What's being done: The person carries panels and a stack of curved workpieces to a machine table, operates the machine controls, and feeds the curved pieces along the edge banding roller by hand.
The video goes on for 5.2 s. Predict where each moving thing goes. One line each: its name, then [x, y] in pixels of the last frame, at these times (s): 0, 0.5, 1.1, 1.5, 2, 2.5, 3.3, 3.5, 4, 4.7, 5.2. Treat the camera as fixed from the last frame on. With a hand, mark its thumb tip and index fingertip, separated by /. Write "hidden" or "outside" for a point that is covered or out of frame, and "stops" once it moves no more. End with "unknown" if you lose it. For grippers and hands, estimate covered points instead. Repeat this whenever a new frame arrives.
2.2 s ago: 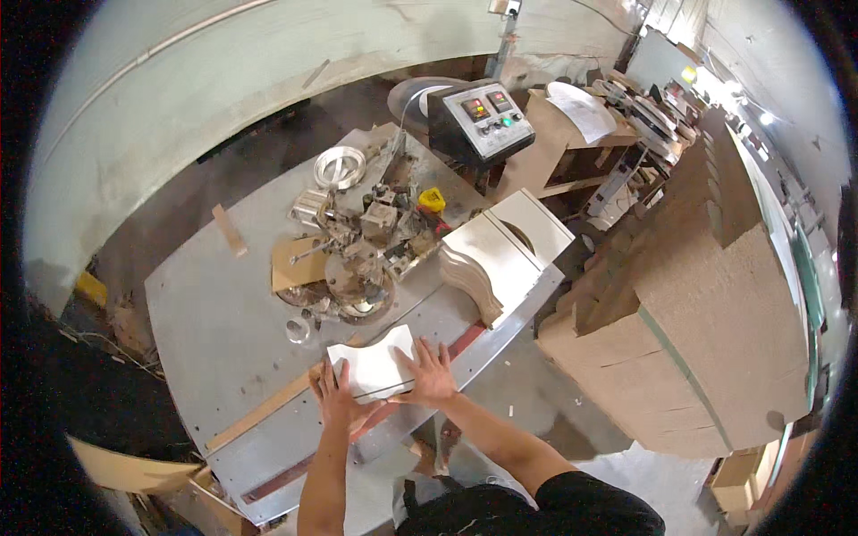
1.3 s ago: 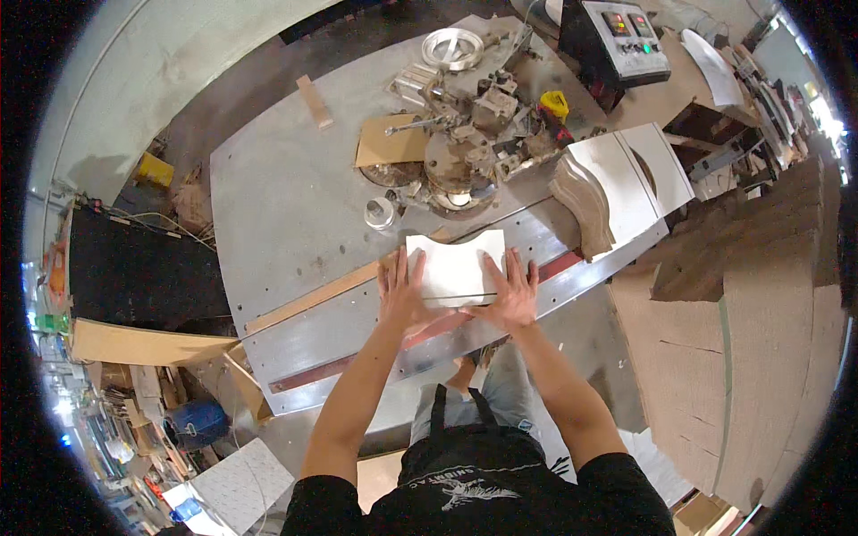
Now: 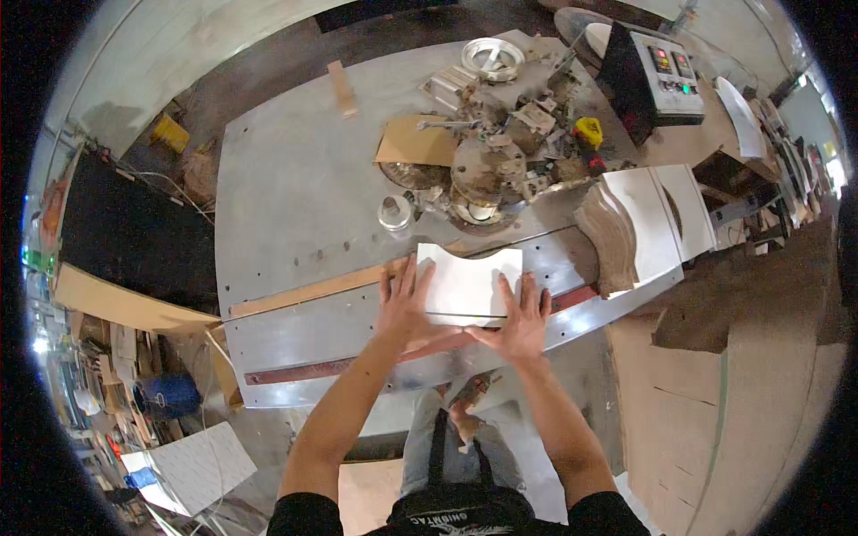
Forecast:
white curved-edge panel with groove: [468, 287] [469, 284] [471, 282] [473, 279] [439, 280] [389, 271] [269, 280] [267, 353] [315, 434] [313, 368] [357, 456]
left hand: [456, 330]/[429, 263] [450, 326]/[428, 261] [448, 321]/[432, 257] [456, 321]/[433, 258] [428, 324]/[397, 261] [373, 310]/[355, 249] [281, 326]/[232, 280] [213, 363]/[194, 309] [240, 398]/[229, 352] [258, 385]/[286, 365] [243, 412]/[264, 370]
right hand: [470, 330]/[501, 274] [468, 323]/[504, 272] [469, 321]/[502, 272] [475, 323]/[505, 271] [445, 321]/[472, 268] [388, 313]/[419, 266] [288, 288]/[307, 244] [303, 335]/[328, 311] [380, 431]/[399, 391] [368, 468]/[381, 449] [407, 462]/[436, 422]

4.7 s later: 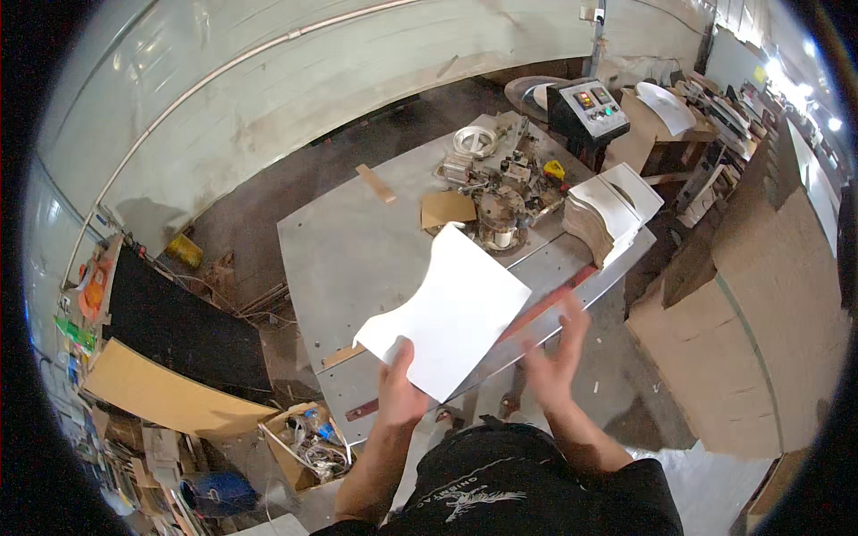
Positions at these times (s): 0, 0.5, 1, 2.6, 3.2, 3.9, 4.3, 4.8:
white curved-edge panel with groove: [449, 315] [497, 341] [495, 341] [455, 389] [483, 341] [509, 295] [506, 306] [480, 358]
left hand: [412, 339]/[425, 327] [398, 369]/[404, 343] [470, 333]/[450, 312] [367, 322]/[407, 335] [442, 371]/[465, 371] [417, 377]/[453, 357] [408, 353]/[455, 348] [436, 362]/[450, 367]
right hand: [503, 359]/[511, 321] [527, 319]/[532, 297] [499, 354]/[519, 323] [475, 360]/[479, 323] [514, 299]/[513, 285] [548, 256]/[544, 256] [548, 267]/[544, 265] [509, 309]/[508, 293]

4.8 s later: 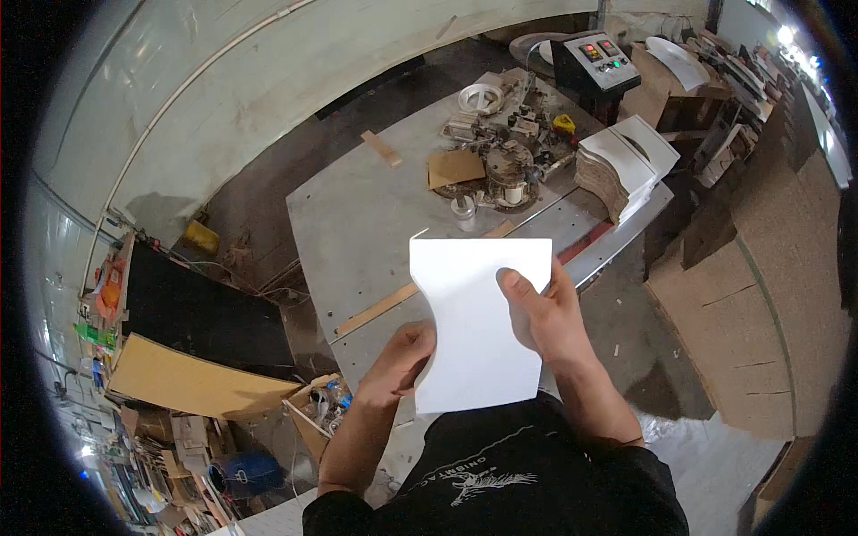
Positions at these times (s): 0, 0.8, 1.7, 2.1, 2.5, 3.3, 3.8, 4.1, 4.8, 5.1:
white curved-edge panel with groove: [483, 322] [492, 358] [512, 297] [518, 309] [475, 300] [330, 313] [306, 317] [331, 276] stops
left hand: [436, 328]/[454, 333] [393, 281]/[445, 284] [436, 294]/[433, 288] [438, 306]/[420, 271] [397, 297]/[384, 269] [332, 288]/[369, 290] [326, 272]/[344, 281] [318, 303]/[316, 298] [320, 302]/[312, 298] [313, 314]/[307, 310]
right hand: [511, 268]/[510, 250] [507, 327]/[513, 289] [547, 287]/[539, 267] [555, 282]/[543, 266] [516, 277]/[507, 265] [358, 311]/[369, 302] [355, 312]/[370, 304] [363, 266]/[372, 267] [369, 273]/[371, 260] [395, 278]/[398, 266]

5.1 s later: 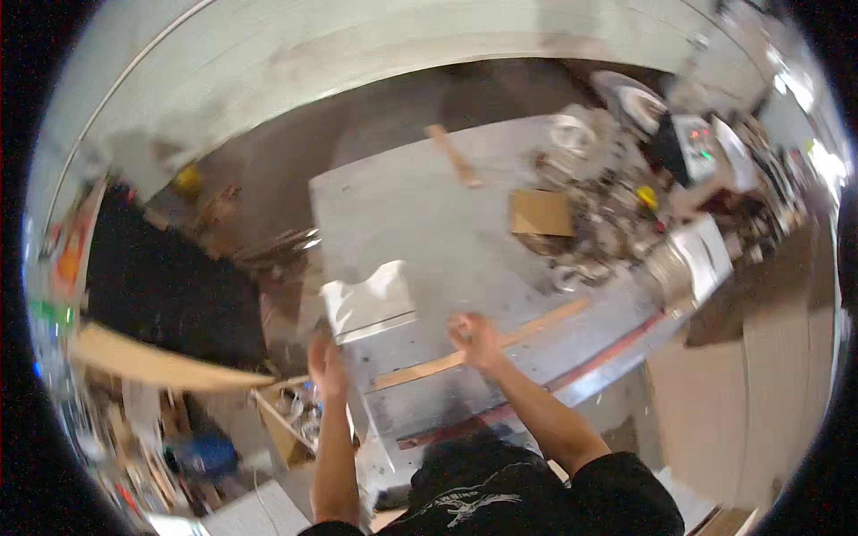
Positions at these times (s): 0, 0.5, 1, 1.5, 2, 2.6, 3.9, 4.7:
white curved-edge panel with groove: [696, 260] [690, 260] [680, 252] [589, 339] [588, 322] [571, 333] [563, 338] [589, 321]
left hand: [333, 348]/[322, 337] [531, 396]/[530, 392] [631, 380]/[625, 363] [566, 336]/[550, 328] [582, 350]/[561, 309] [541, 354]/[543, 327] [538, 371]/[534, 325] [579, 355]/[560, 309]
right hand: [451, 329]/[455, 314] [678, 299]/[691, 281] [681, 278]/[697, 245] [610, 364]/[625, 328] [604, 347]/[615, 307] [682, 159]/[693, 149] [673, 158]/[687, 139] [593, 353]/[607, 306]

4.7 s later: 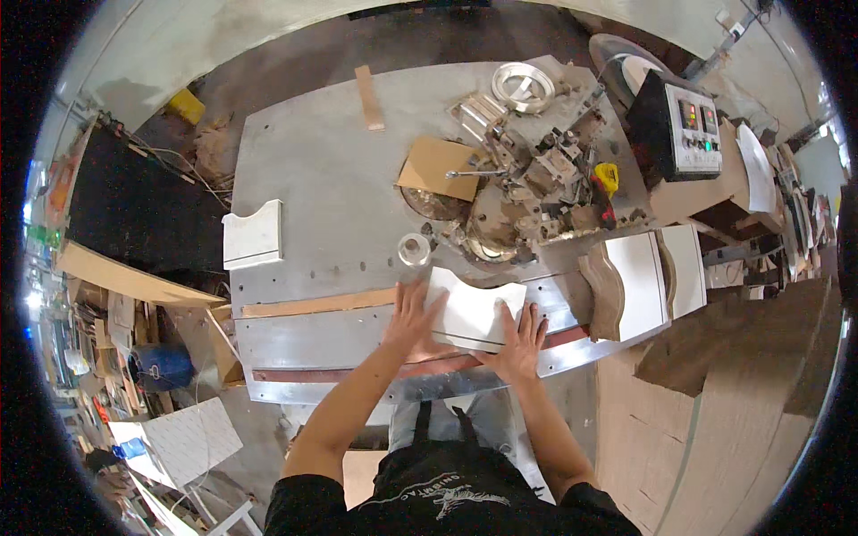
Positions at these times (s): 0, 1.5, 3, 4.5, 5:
white curved-edge panel with groove: [473, 314] [469, 306] [424, 296] [330, 431] [409, 491]
left hand: [454, 349]/[442, 288] [449, 341]/[435, 279] [411, 336]/[393, 274] [263, 406]/[247, 344] [329, 464]/[316, 422]
right hand: [474, 353]/[504, 302] [462, 343]/[495, 293] [423, 337]/[453, 290] [391, 443]/[414, 400] [479, 502]/[510, 455]

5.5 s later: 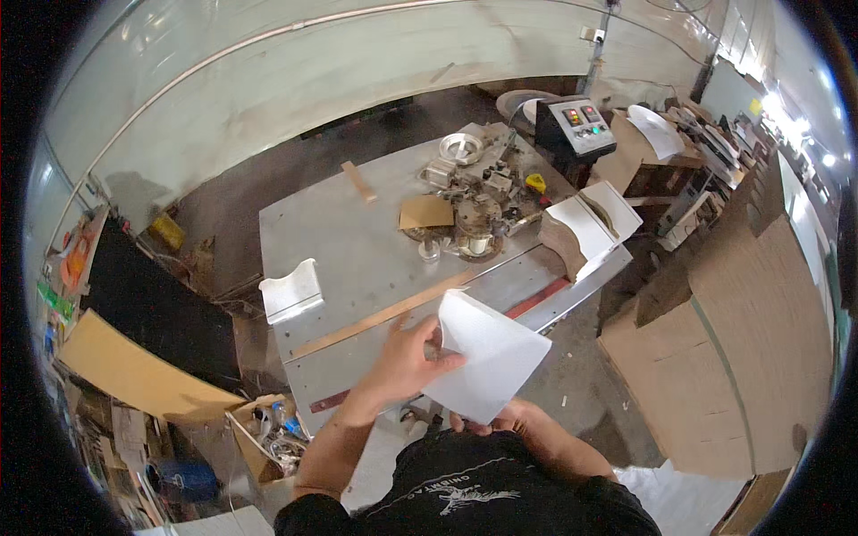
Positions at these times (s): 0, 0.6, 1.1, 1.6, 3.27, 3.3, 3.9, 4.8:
white curved-edge panel with groove: [483, 355] [468, 360] [473, 355] [486, 332] [464, 373] [463, 373] [392, 344] [325, 316]
left hand: [459, 354]/[441, 310] [435, 324]/[410, 284] [415, 310]/[422, 288] [413, 370]/[446, 368] [394, 307]/[429, 315] [393, 305]/[425, 315] [321, 320]/[342, 324] [285, 318]/[307, 324]
right hand: [467, 373]/[446, 390] [482, 365]/[500, 335] [502, 345]/[516, 316] [518, 310]/[516, 293] [482, 368]/[480, 326] [481, 366]/[480, 325] [405, 330]/[409, 324] [352, 306]/[350, 300]

